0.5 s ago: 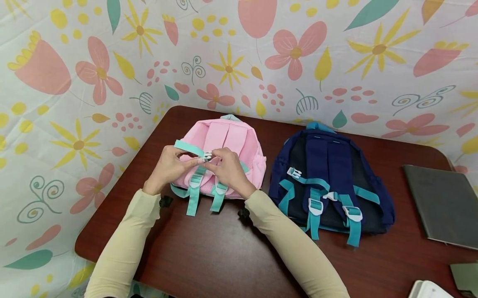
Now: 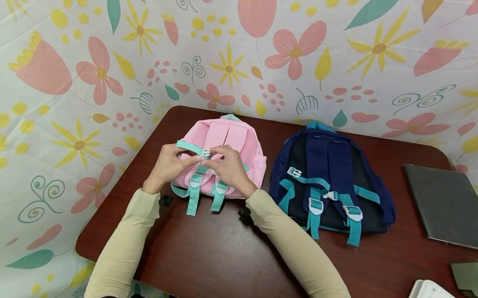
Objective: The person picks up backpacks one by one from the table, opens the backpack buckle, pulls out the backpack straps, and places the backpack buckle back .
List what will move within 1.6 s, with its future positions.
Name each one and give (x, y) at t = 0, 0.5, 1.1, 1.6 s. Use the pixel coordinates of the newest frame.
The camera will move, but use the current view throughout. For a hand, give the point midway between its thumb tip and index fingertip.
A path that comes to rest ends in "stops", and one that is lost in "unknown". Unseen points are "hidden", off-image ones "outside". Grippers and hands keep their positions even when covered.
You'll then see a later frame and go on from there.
left hand: (208, 157) (206, 156) (202, 153) (199, 152)

